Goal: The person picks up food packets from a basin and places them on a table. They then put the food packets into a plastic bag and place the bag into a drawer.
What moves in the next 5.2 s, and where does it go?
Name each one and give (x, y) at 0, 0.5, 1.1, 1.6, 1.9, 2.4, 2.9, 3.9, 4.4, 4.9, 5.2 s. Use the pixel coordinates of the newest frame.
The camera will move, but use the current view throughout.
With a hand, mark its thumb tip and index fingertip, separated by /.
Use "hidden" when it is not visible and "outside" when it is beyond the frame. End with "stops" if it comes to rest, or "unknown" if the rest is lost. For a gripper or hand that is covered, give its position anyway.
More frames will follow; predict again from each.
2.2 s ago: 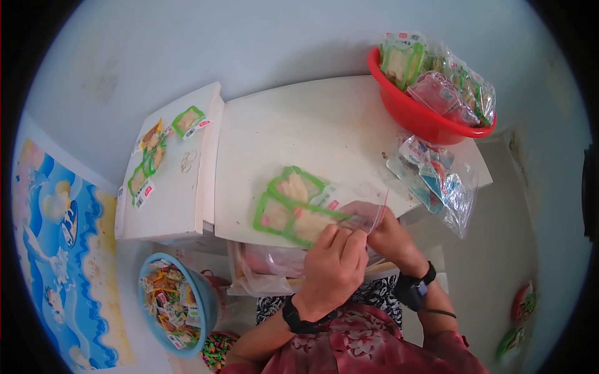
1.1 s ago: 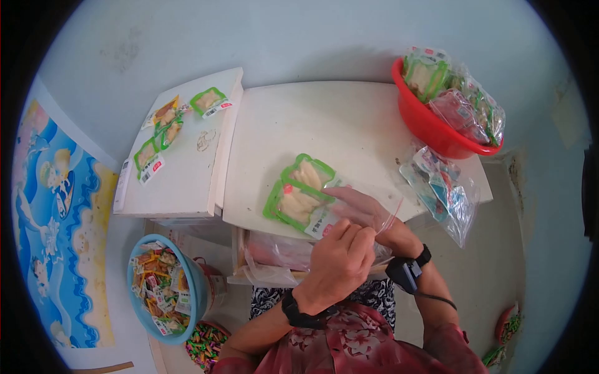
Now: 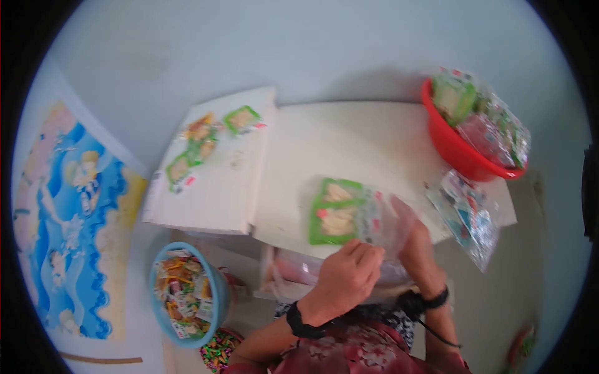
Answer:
green-edged food packet: (344, 223) (344, 223) (344, 223) (344, 223) (344, 223) (344, 223) (354, 232) (350, 232) (334, 224) (342, 225) (342, 225)
green-edged food packet: (180, 172) (180, 172) (181, 170) (251, 208) (402, 257) (461, 246) (412, 229) (390, 211) (391, 210) (365, 197) (363, 192)
left hand: (378, 260)/(381, 254) (197, 172)/(190, 168) (178, 184)/(173, 181) (227, 234)/(222, 223) (383, 290)/(399, 287) (391, 263)/(401, 248) (341, 221)/(352, 199) (332, 228)/(344, 206) (400, 230)/(390, 205) (415, 225)/(416, 220) (411, 241)/(411, 235)
right hand: (393, 230)/(393, 202) (445, 249)/(440, 247) (435, 254)/(430, 253) (417, 278)/(414, 267) (405, 298)/(400, 268) (467, 259)/(457, 253) (428, 236)/(417, 237) (407, 217)/(401, 215) (405, 219)/(399, 218) (395, 218)/(389, 212) (381, 204)/(379, 206)

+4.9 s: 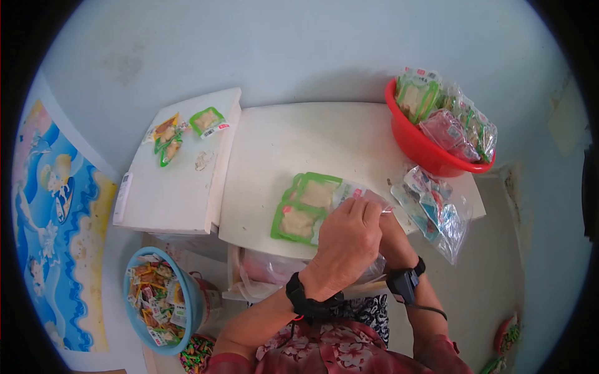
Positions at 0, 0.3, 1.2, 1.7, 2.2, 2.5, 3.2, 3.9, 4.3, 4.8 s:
clear zip bag with red seal: (329, 210) (332, 208) (339, 215) (343, 216) (339, 212) stops
green-edged food packet: (299, 224) (299, 224) (309, 220) (318, 223) (320, 225) (312, 223) stops
green-edged food packet: (209, 122) (209, 122) (209, 122) (209, 122) (209, 122) (209, 122) (212, 119) (244, 129) (394, 247) (423, 263)
left hand: (375, 219)/(376, 214) (372, 234)/(372, 228) (301, 241)/(290, 192) (302, 242)/(305, 211) (297, 238)/(310, 214) (278, 237)/(282, 208) (214, 130)/(202, 120) (213, 121)/(216, 118) (366, 272)/(384, 259) (391, 301)/(405, 292)
right hand: (355, 213)/(350, 208) (342, 200)/(340, 203) (338, 234)/(342, 234) (346, 236)/(352, 234) (348, 215)/(358, 216) (370, 241)/(376, 242) (391, 267)/(395, 271) (401, 266)/(402, 266) (398, 296)/(399, 245) (435, 269)/(430, 277)

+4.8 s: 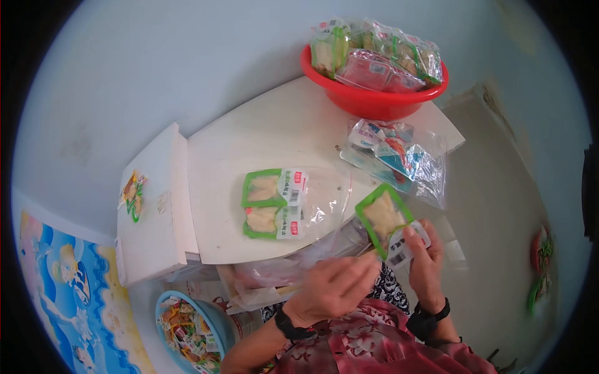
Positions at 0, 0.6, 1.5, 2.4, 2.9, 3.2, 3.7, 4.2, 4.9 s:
clear zip bag with red seal: (296, 203) (295, 202) (297, 208) (298, 214) (297, 212) (274, 203) (244, 176) (257, 181) (263, 190)
green-edged food packet: (273, 188) (273, 188) (273, 188) (273, 188) (287, 188) (256, 195) (230, 201) (237, 198) (243, 214)
green-edged food packet: (391, 224) (368, 223) (294, 221) (270, 233) (275, 229) (263, 230) (259, 194) (268, 190) (268, 205)
left hand: (366, 277)/(374, 265) (333, 239)/(325, 216) (327, 241)/(328, 231) (256, 215)/(254, 198) (293, 196)/(300, 172) (260, 175)/(263, 177) (200, 201)/(209, 196) (210, 196)/(213, 186) (222, 199)/(220, 186)
right hand: (409, 226)/(407, 237) (389, 227)/(388, 236) (316, 219)/(311, 216) (336, 200)/(332, 198) (323, 258)/(330, 256) (325, 224)/(324, 225) (249, 154)/(257, 152) (269, 193)/(268, 172) (269, 178)/(261, 170)

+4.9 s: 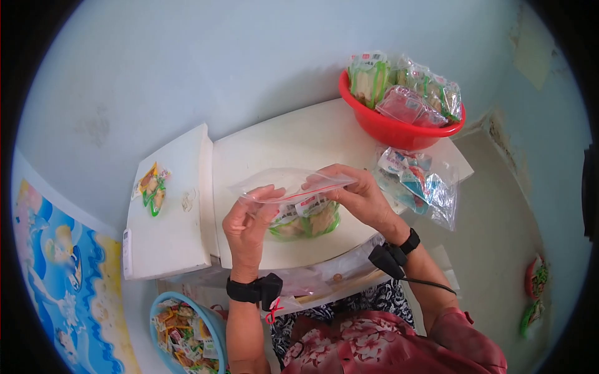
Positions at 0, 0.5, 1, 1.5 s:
green-edged food packet: (285, 221) (278, 225) (281, 232) (278, 234)
left hand: (273, 203)/(272, 190) (231, 188)/(247, 181) (240, 192)/(249, 187) (258, 208)/(260, 188)
right hand: (322, 188)/(313, 181) (332, 164)/(317, 166) (333, 164)/(326, 176) (329, 189)/(323, 176)

